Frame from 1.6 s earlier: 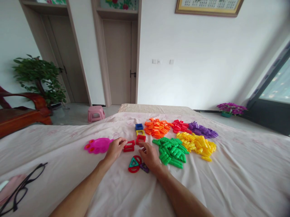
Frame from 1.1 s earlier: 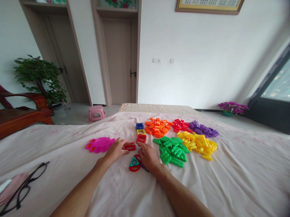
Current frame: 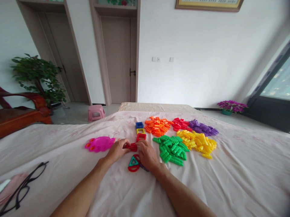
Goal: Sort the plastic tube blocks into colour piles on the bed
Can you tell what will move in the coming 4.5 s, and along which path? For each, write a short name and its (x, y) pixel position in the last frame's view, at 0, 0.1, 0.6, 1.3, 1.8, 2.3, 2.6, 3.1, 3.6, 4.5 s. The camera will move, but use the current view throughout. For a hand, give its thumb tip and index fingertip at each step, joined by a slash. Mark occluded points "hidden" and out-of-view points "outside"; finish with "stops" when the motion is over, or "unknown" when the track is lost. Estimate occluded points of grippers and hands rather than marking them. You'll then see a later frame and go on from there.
teal triangle tile: (133, 162) (133, 162) (133, 162) (133, 162) (132, 165) (133, 164) (132, 162) (131, 161) (137, 152) (140, 151)
purple triangle tile: (144, 167) (144, 167) (144, 167) (144, 167) (145, 160) (148, 148) (145, 150) hidden hidden hidden
left hand: (131, 149)/(130, 147) (131, 150)/(131, 146) (133, 151)/(135, 144) (133, 151)/(134, 142) (135, 166)/(139, 163) (134, 168)/(139, 162) (132, 167)/(137, 159) (131, 167)/(129, 154) (132, 168)/(132, 152) (131, 159)/(131, 158)
right hand: (141, 151)/(134, 145) (140, 151)/(134, 146) (140, 151)/(134, 146) (143, 160)/(141, 154) (148, 162)/(143, 159) (148, 149)/(147, 146) (150, 154)/(143, 150) (134, 164)/(132, 158) (137, 151)/(139, 149) (141, 147)/(141, 146)

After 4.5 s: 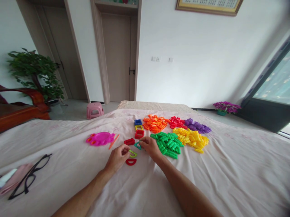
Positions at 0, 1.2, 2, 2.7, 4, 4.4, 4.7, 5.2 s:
red rectangular magnetic tiles: (130, 142) (131, 141) (131, 141) (131, 141) (135, 142) stops
teal triangle tile: (138, 145) (136, 148) (136, 148) (126, 153) (129, 145) (130, 144) (127, 142) (127, 143)
left hand: (130, 152)/(130, 151) (131, 143)/(131, 137) (131, 151)/(135, 149) (122, 153)/(126, 152) (132, 148)/(132, 142) (135, 146)/(134, 142) (132, 143)/(132, 139) (129, 165)/(135, 161)
right hand: (139, 141)/(139, 141) (139, 151)/(137, 144) (141, 150)/(137, 143) (140, 148)/(137, 139) (140, 147)/(138, 139) (141, 147)/(138, 138) (142, 145)/(140, 137) (145, 142)/(141, 139)

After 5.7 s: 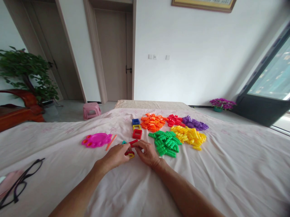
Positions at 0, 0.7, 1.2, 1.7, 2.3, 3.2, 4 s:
red semicircle tile: (128, 153) (134, 143) (131, 147) (130, 147) (134, 143) (131, 134) (129, 135)
lime and red semicircle tile: (131, 155) (130, 146) (129, 149) (128, 149) (133, 141) hidden hidden
left hand: (131, 156)/(131, 153) (132, 143)/(131, 142) (133, 143)/(134, 143) (134, 142)/(133, 141) (135, 144)/(134, 141) (129, 133)/(129, 132) (111, 145)/(112, 142)
right hand: (136, 148)/(131, 147) (138, 141)/(137, 142) (134, 145)/(133, 144) (133, 145)/(133, 145) (135, 142)/(136, 143) (143, 137)/(141, 140) (142, 138)/(139, 139)

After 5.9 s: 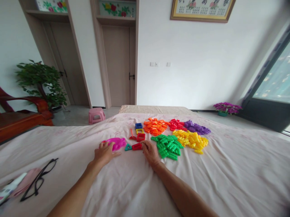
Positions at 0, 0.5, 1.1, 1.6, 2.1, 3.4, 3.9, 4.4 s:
teal triangle tile: (128, 147) (128, 147) (128, 147) (129, 148) (130, 149) (132, 153) stops
pink paint palette: (114, 144) (111, 154) (126, 167) (130, 169) stops
left hand: (120, 152)/(115, 144) (108, 161)/(109, 157) (132, 173)/(137, 175) (136, 150)/(138, 145) (135, 151)/(134, 141) (121, 151)/(123, 151) (130, 132)/(127, 135) (133, 129)/(131, 128)
right hand: (143, 144)/(140, 144) (142, 156)/(139, 157) (148, 155)/(145, 153) (149, 155)/(144, 152) (145, 156)/(141, 154) (148, 159)/(141, 159) stops

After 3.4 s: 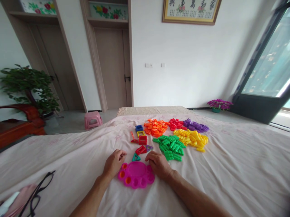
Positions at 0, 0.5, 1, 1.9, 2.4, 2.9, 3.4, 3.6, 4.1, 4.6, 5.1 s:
left hand: (123, 157)/(126, 156) (131, 136)/(128, 139) (134, 133)/(132, 131) (116, 153)/(118, 152) (114, 154)/(116, 153) (114, 153)/(115, 152) (114, 153)/(116, 153) (114, 152)/(116, 153) (117, 149)/(115, 157) (113, 151)/(116, 153) (115, 152)/(117, 154)
right hand: (152, 162)/(145, 163) (152, 162)/(145, 163) (152, 162)/(145, 163) (147, 163)/(143, 163) (151, 202)/(143, 186) (151, 177)/(147, 173) (151, 175)/(148, 172) (151, 175)/(148, 173) (151, 174)/(147, 173) (151, 174)/(146, 171) (163, 172)/(152, 166)

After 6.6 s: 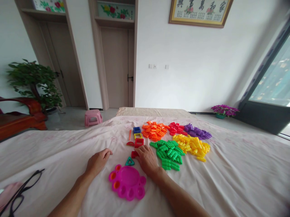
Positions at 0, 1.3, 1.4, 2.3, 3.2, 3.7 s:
right hand: (136, 157)/(134, 152) (139, 158)/(142, 153) (138, 159)/(142, 151) (139, 161)/(137, 152) (139, 160)/(133, 151) (137, 159)/(131, 153)

